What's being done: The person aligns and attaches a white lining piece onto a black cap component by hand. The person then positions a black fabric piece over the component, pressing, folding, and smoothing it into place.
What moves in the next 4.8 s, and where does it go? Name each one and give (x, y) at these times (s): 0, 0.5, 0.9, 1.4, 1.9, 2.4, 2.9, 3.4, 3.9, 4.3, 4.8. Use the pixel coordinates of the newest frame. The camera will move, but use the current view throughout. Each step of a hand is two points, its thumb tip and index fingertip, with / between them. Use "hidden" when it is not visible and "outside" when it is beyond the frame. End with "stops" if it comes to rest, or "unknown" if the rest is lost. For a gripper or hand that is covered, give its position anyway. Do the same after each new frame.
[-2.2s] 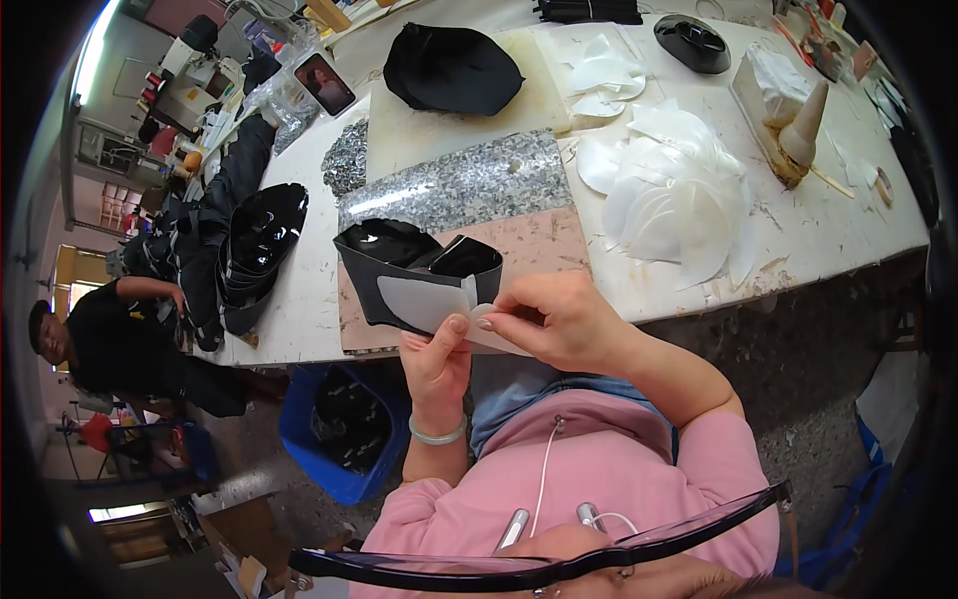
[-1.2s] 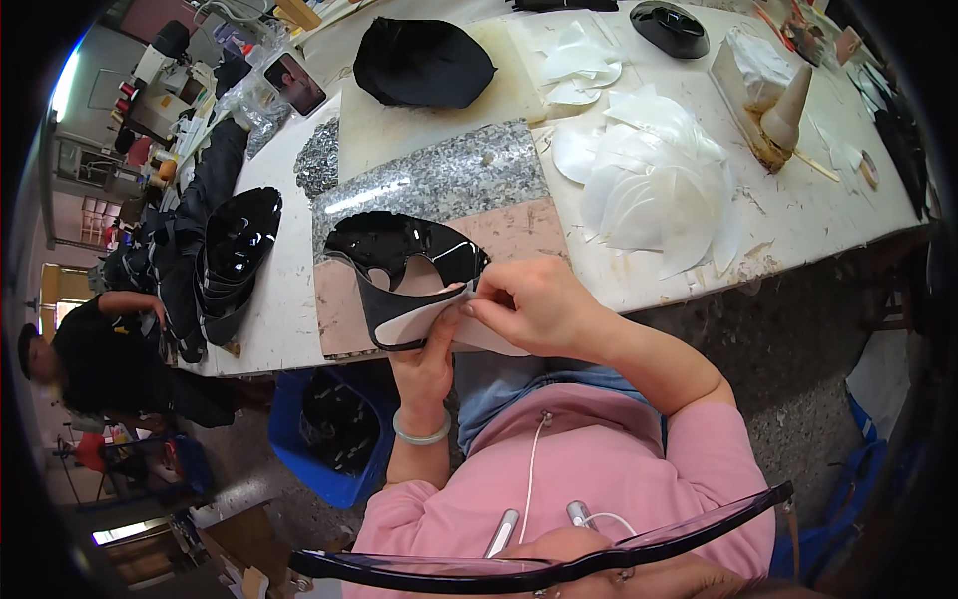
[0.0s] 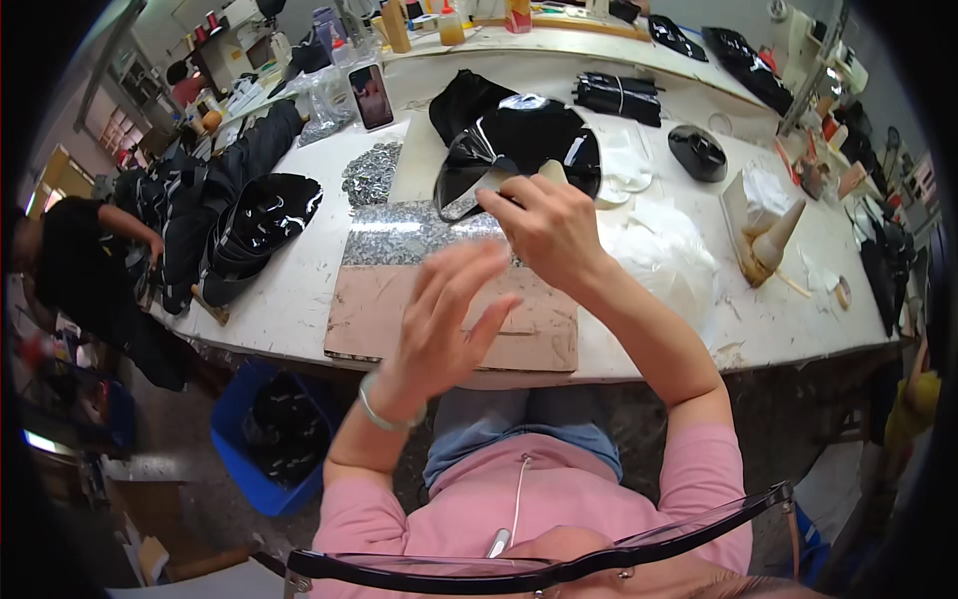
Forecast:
glossy black shell piece: (516, 154) (489, 165) (486, 213) (489, 243) (426, 288) (415, 237) stops
black fabric piece: (464, 99) (464, 99) (464, 99) (464, 99) (464, 99) (472, 114) (395, 139) (507, 291) (455, 332) (297, 236) (368, 261)
left hand: (497, 294)/(491, 245) (457, 217)/(460, 173) (449, 241)/(459, 217) (431, 274)/(438, 248) (408, 324)/(403, 312) (375, 327)/(353, 308) (481, 220)/(514, 221) (559, 287)/(546, 251) (500, 348)/(489, 314) (395, 317)/(390, 296) (424, 323)/(414, 324)
right hand: (510, 215)/(493, 194) (534, 222)/(520, 161) (538, 221)/(535, 171) (564, 182)/(564, 150) (451, 199)/(454, 162) (527, 153)/(529, 147) (540, 185)/(509, 177) (589, 299)/(572, 303) (568, 310)/(543, 296) (449, 247)/(437, 216) (451, 265)/(449, 247)

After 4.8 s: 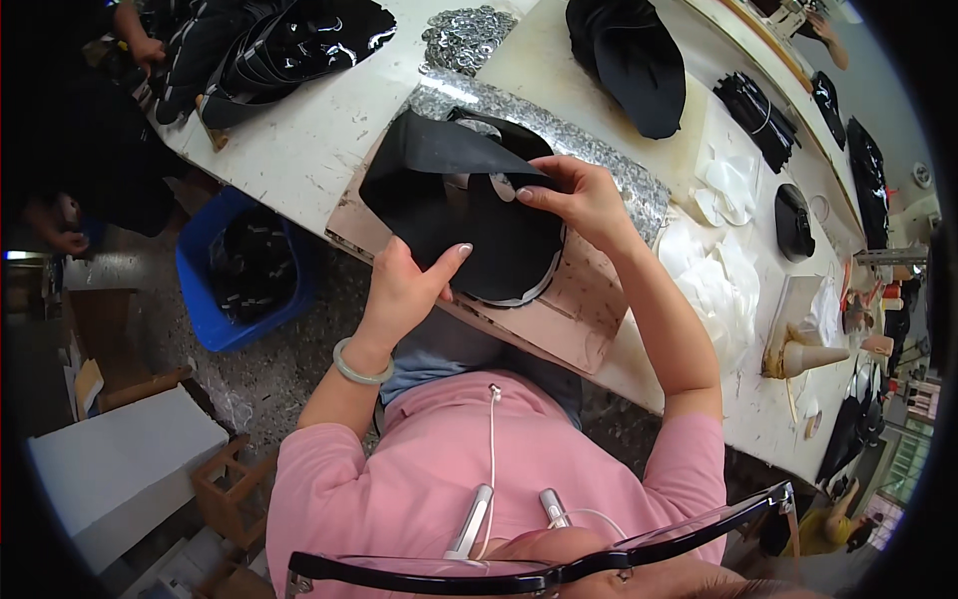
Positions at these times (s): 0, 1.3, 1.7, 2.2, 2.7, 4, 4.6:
glossy black shell piece: (486, 132) (486, 132) (486, 132) (486, 132) (486, 132) (451, 206) (440, 192)
black fabric piece: (464, 210) (480, 215) (483, 215) (474, 214) (479, 213) (438, 239) (436, 214)
left hand: (462, 251)/(447, 243) (466, 258)/(448, 247) (468, 255)/(446, 244) (468, 254)/(440, 249) (459, 255)/(415, 254) (419, 215)/(377, 187) (378, 200)/(365, 182)
right hand: (523, 197)/(526, 171) (525, 213)/(532, 184) (525, 213)/(534, 183) (522, 214)/(534, 177) (491, 334)/(484, 259) (459, 186)/(445, 163) (419, 121)/(413, 109)

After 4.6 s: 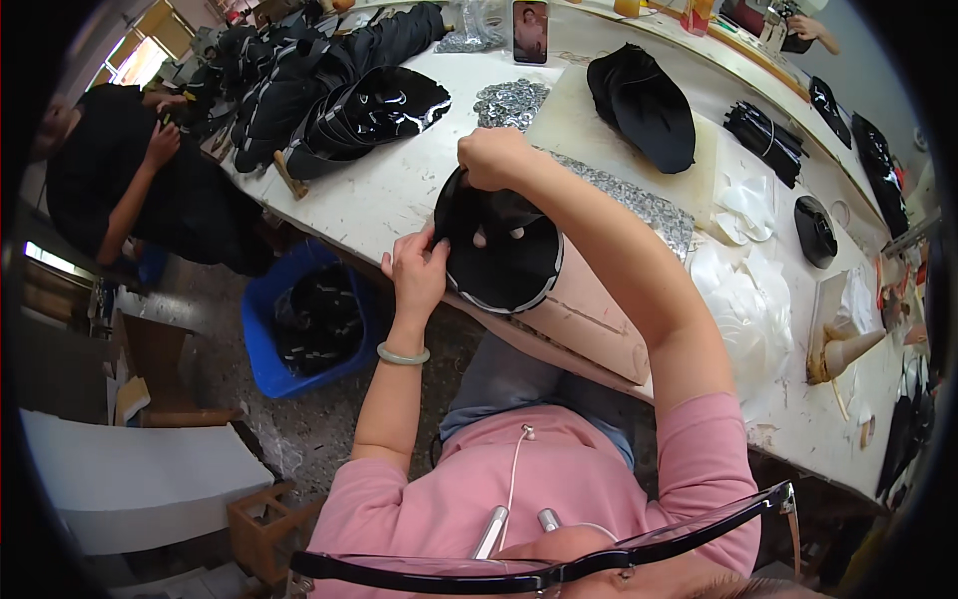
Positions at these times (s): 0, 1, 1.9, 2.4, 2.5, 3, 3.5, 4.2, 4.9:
glossy black shell piece: (498, 240) (487, 222) (468, 227) (464, 232) (460, 232) (450, 237) (454, 236) (467, 223) (495, 202)
black fabric piece: (498, 244) (484, 225) (466, 231) (462, 237) (458, 237) (447, 240) (451, 240) (463, 227) (492, 206)
left hand: (447, 244)/(435, 230) (436, 201)/(429, 204) (425, 216)/(413, 184) (421, 231)/(417, 206) (420, 230)/(419, 200) (410, 232)/(415, 190) (411, 195)/(411, 186) (425, 173)/(433, 165) (437, 157)/(451, 148)
right hand: (479, 176)/(473, 167) (450, 171)/(452, 166) (449, 216)/(453, 200) (444, 215)/(452, 201) (439, 196)/(446, 183) (422, 197)/(432, 173) (443, 186)/(453, 174) (451, 164)/(459, 149) (474, 160)/(490, 155)

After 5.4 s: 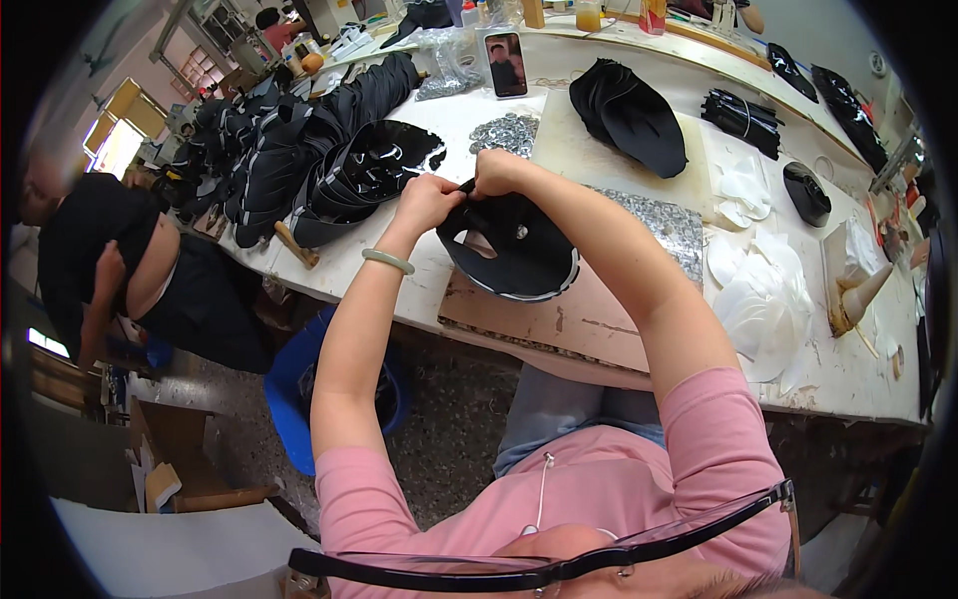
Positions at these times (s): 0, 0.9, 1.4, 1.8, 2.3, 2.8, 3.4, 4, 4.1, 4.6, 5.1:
glossy black shell piece: (506, 240) (513, 226) (514, 222) (557, 219) (553, 256) (556, 261) (563, 274) (564, 273) (562, 270) (557, 272) (546, 290)
black fabric piece: (507, 244) (515, 230) (517, 225) (562, 212) (553, 253) (556, 261) (566, 274) (567, 270) (566, 266) (560, 263) (542, 281)
left hand: (460, 197)/(458, 190) (471, 191)/(469, 186) (468, 187)/(465, 180) (482, 209)/(487, 205) (477, 236)/(489, 226) (494, 237)/(498, 227) (512, 245)/(520, 233) (509, 243)/(520, 233) (506, 243)/(517, 232) (507, 242)/(514, 226) (503, 271)/(507, 256)
right hand: (475, 200)/(485, 186) (504, 175)/(502, 169) (502, 174)/(501, 168) (508, 212)/(516, 202) (529, 225)/(537, 220) (520, 230)/(523, 222) (559, 254)/(555, 243) (553, 242)/(560, 235) (552, 238)/(560, 233) (539, 234)/(542, 227) (555, 262)/(543, 234)

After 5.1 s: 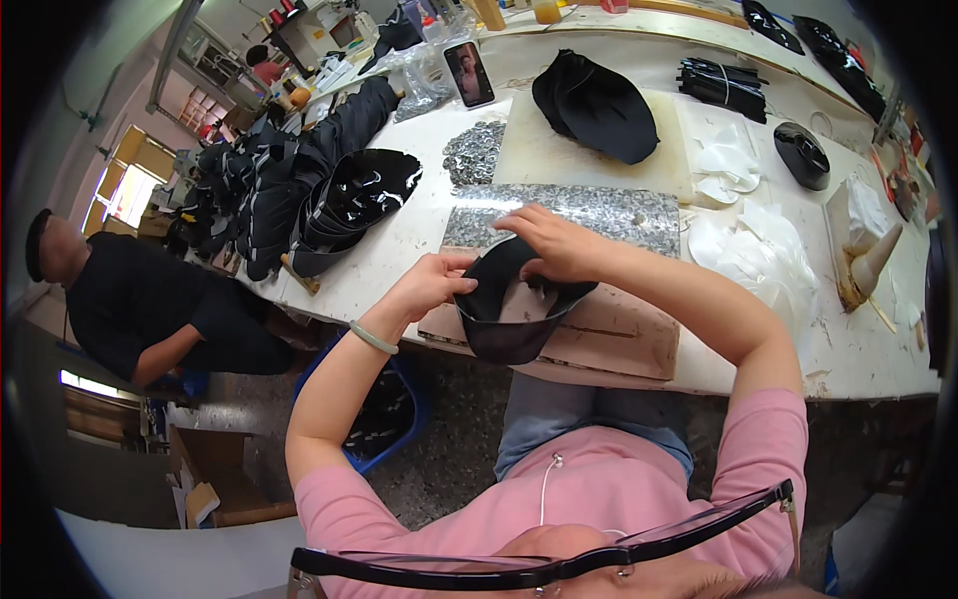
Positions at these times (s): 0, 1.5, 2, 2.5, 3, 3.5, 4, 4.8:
glossy black shell piece: (518, 297) (536, 247) (588, 301) (580, 320) (589, 342) (509, 250) (507, 279) (487, 285)
black fabric piece: (513, 288) (542, 246) (581, 289) (573, 293) (575, 315) (509, 250) (514, 283) (484, 285)
left hand: (475, 282)/(481, 266) (491, 214)/(490, 206) (511, 292)/(538, 280) (510, 309)/(552, 299) (512, 314)/(541, 324) (523, 334)/(515, 295) (514, 350)/(524, 314) (453, 334)/(477, 307)
right hand: (521, 269)/(505, 242) (596, 213)/(589, 188) (644, 373)/(627, 355) (581, 325)/(566, 319) (578, 344)/(564, 349) (541, 325)/(519, 267) (544, 364)/(528, 284) (503, 306)/(493, 290)

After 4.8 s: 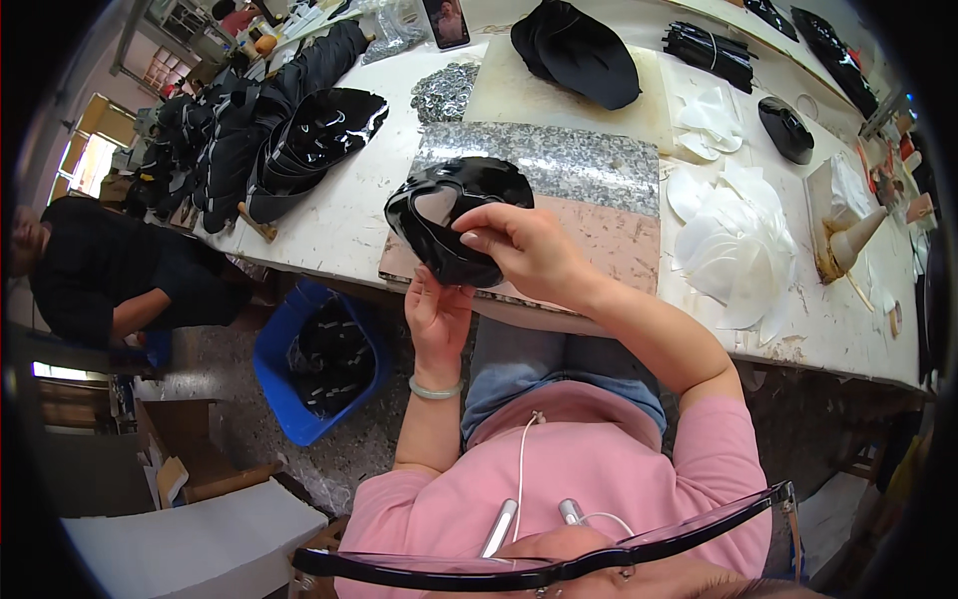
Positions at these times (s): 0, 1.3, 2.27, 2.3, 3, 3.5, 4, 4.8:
glossy black shell piece: (454, 217) (497, 214) (518, 246) (521, 246) (576, 252) (556, 254) (553, 239) (524, 198)
black fabric piece: (451, 217) (494, 213) (532, 247) (536, 247) (591, 248) (579, 245) (573, 230) (524, 198)
left hand: (416, 272)/(442, 243) (448, 278)/(472, 236) (484, 287)/(490, 233) (497, 287)/(496, 231) (534, 256)/(560, 232) (531, 257)/(543, 229) (544, 256)/(552, 240) (498, 236)/(508, 202)
right hand: (471, 239)/(460, 222) (512, 280)/(504, 212) (579, 319)/(573, 273) (582, 317)/(578, 276) (637, 317)/(638, 309) (601, 288)/(618, 285) (585, 276)/(599, 267) (559, 229)/(546, 178)

